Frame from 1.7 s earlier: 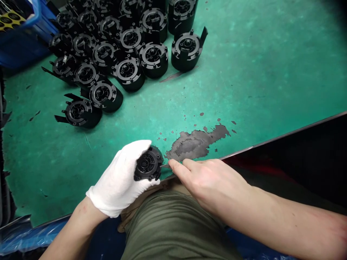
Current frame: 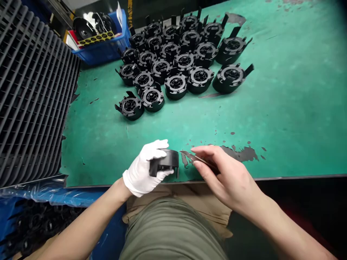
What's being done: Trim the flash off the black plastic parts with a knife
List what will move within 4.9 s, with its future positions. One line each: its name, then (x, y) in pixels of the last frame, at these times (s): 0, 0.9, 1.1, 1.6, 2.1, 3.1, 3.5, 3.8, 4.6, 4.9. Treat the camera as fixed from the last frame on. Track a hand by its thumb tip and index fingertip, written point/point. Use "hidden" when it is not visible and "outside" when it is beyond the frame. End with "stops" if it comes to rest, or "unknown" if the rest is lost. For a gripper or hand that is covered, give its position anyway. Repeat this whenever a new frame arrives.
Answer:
utility knife: (206, 162) (173, 161) (173, 161) (172, 163) (173, 165) (171, 170) (176, 187) (182, 174) (182, 157) (193, 149)
left hand: (171, 168)/(164, 150) (160, 171)/(161, 156) (160, 171)/(162, 157) (162, 171)/(161, 162) (163, 172)/(163, 158) (162, 172)/(163, 157) (163, 173)/(162, 152) (168, 176)/(166, 144) (164, 156)/(172, 148) (163, 150)/(173, 142)
right hand: (198, 164)/(193, 154) (184, 166)/(179, 164) (185, 167)/(178, 164) (184, 169)/(178, 164) (187, 170)/(179, 165) (183, 175)/(178, 174) (181, 190)/(172, 179) (187, 177)/(178, 168) (190, 158)/(184, 153) (196, 156)/(187, 148)

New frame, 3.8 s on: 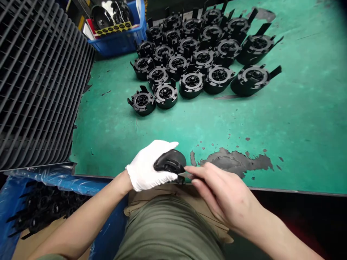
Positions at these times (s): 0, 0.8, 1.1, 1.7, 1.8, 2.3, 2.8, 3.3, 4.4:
utility knife: (191, 176) (192, 158) (204, 152) (192, 153) (192, 154) (236, 164) (241, 167) (209, 171) (230, 144)
round black plastic part: (171, 164) (175, 166) (176, 166) (175, 166) (174, 168) (177, 168) (181, 161) (181, 162) (218, 126)
left hand: (175, 176)/(175, 144) (172, 156)/(181, 148) (172, 149)/(182, 142) (170, 150)/(180, 143) (172, 146)/(181, 142) (187, 194)/(170, 149) (189, 179)/(178, 144) (187, 175)/(183, 149) (168, 154)/(168, 139)
right hand: (196, 180)/(187, 169) (201, 160)/(193, 154) (207, 159)/(197, 149) (189, 157)/(187, 159) (185, 156)/(190, 160) (218, 162)/(221, 166) (226, 163)/(229, 167) (212, 170)/(193, 157) (237, 143)/(233, 140)

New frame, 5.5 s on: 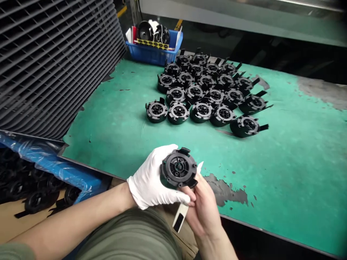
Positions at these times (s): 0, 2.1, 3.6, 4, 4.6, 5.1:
utility knife: (183, 209) hidden (240, 172) (218, 174) (209, 182) (198, 171)
round black plastic part: (245, 126) (247, 126) (180, 146) (182, 159) (182, 168) (182, 167)
right hand: (192, 168)/(189, 180) (252, 133)/(249, 131) (224, 165)/(228, 155) (213, 173)/(211, 164) (207, 185)/(205, 174) (201, 177)/(199, 168)

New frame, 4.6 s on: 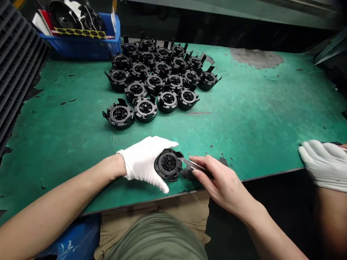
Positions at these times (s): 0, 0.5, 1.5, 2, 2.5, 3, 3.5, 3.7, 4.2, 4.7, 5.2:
utility knife: (196, 166) (184, 161) (181, 161) (182, 164) (183, 170) (187, 161) (188, 162) (188, 161) (190, 166) (207, 151) (189, 159)
round black plastic part: (169, 165) (169, 164) (169, 165) (169, 164) (168, 157) (175, 161) (175, 161) (176, 161) (175, 161) (177, 162) (173, 164)
left hand: (168, 187)/(177, 147) (170, 187)/(169, 162) (171, 187)/(171, 163) (171, 185)/(170, 164) (171, 183)/(167, 140) (178, 178)/(177, 154) (178, 178)/(176, 156) (178, 177)/(177, 155) (178, 178)/(179, 156) (179, 185)/(182, 149) (175, 187)/(182, 150)
right hand: (196, 170)/(191, 160) (189, 165)/(184, 157) (191, 164)/(184, 158) (192, 166)/(182, 160) (192, 177)/(185, 167) (197, 168)/(192, 158) (200, 167)/(195, 158) (203, 167)/(195, 158) (201, 169)/(195, 162) (205, 159)/(200, 152) (195, 160)/(191, 156)

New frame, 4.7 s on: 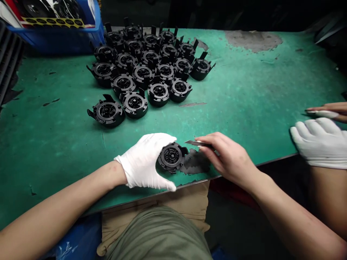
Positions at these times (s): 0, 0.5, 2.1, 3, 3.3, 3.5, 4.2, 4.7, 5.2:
utility knife: (202, 144) (184, 153) (179, 177) (179, 159) (179, 158) (179, 158) (178, 159) (178, 157) (177, 160)
right hand: (201, 152)/(195, 145) (190, 153)/(186, 149) (184, 186)/(178, 175) (186, 165)/(183, 155) (186, 165)/(183, 155) (187, 165)/(183, 156) (187, 167)/(182, 157) (189, 164)/(184, 155) (195, 158)/(184, 157)

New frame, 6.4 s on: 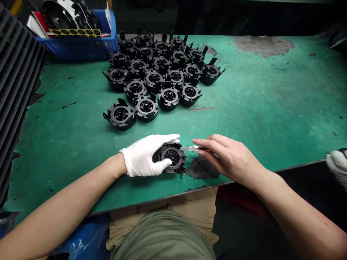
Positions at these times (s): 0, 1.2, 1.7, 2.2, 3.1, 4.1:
utility knife: (195, 148) (183, 148) (185, 150) (182, 149) (182, 147) (187, 151)
round black plastic part: (171, 157) (171, 163) stops
left hand: (172, 163)/(177, 136) (176, 188)/(176, 157) (176, 189)/(180, 148) (171, 186)/(180, 138) (170, 184)/(182, 136) (171, 183)/(183, 140)
right hand: (201, 152)/(195, 143) (190, 147)/(187, 145) (194, 148)/(189, 149) (192, 144)/(186, 146) (190, 139)/(187, 144) (195, 145)/(188, 145)

